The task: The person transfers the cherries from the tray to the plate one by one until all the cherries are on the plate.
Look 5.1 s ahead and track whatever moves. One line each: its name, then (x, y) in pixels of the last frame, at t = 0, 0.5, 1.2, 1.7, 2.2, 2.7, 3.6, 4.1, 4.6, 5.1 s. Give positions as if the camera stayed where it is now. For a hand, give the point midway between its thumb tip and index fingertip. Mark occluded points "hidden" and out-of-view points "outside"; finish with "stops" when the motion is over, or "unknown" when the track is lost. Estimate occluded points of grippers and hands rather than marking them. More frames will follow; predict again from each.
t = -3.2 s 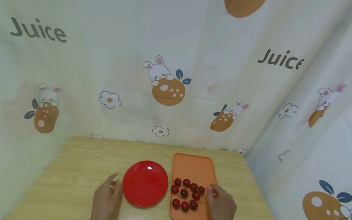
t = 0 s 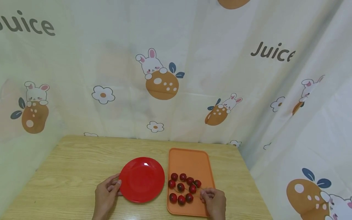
pair of red cherries joined at the stem: (191, 194) (191, 191) (191, 189) (190, 189) (188, 188) (182, 185) (175, 183) (173, 183) (170, 181) (168, 182)
right hand: (207, 189) (206, 187) (206, 185) (205, 185) (203, 184) (197, 180) (190, 177) (188, 177) (185, 175) (182, 175)

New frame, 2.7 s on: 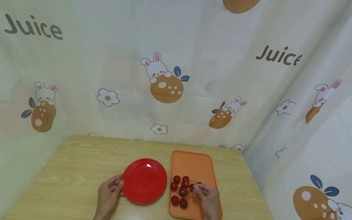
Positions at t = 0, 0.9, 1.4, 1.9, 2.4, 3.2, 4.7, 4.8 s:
pair of red cherries joined at the stem: (185, 188) (178, 185) (176, 186) (173, 183) (170, 185) (167, 185) (155, 185) (155, 185)
right hand: (200, 183) (193, 180) (191, 180) (188, 178) (185, 178) (182, 178) (172, 178) (171, 177)

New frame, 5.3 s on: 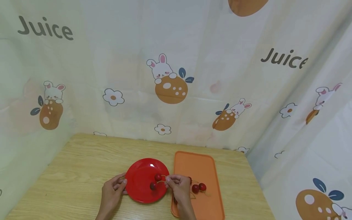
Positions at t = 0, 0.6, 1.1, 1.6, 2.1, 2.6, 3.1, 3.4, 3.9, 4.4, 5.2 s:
pair of red cherries joined at the stem: (156, 182) (152, 183) (150, 181) (148, 180) (143, 179) (141, 178) (140, 177) (138, 177) (137, 177) (136, 177) (135, 179)
right hand: (172, 176) (168, 176) (167, 176) (164, 174) (160, 173) (158, 171) (156, 170) (155, 170) (154, 170) stops

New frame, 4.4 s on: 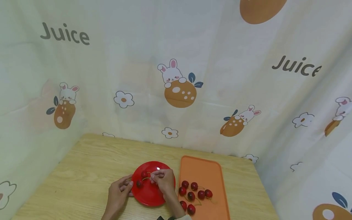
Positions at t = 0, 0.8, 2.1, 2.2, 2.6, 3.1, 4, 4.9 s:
right hand: (158, 173) (157, 173) (157, 175) (157, 176) (161, 175) (171, 174) (189, 176) (211, 186)

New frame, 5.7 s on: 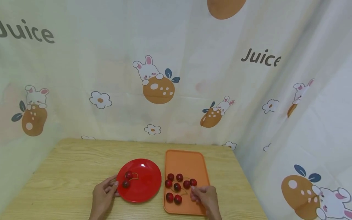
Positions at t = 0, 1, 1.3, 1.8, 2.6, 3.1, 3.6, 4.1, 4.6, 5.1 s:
right hand: (197, 186) (192, 191) (192, 191) (193, 191) (191, 188) (191, 188) (190, 186) stops

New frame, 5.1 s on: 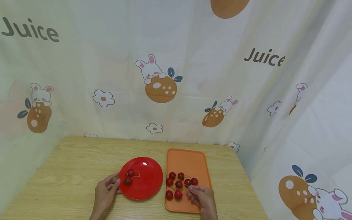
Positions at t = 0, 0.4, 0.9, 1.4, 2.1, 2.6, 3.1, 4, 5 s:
pair of red cherries joined at the stem: (179, 189) (179, 189) (178, 188) (176, 186) (174, 184) (172, 183) (172, 182) (169, 183) (166, 181)
right hand: (194, 185) (194, 184) (192, 183) (191, 182) (188, 180) (187, 179) (186, 179) (184, 178) (181, 177)

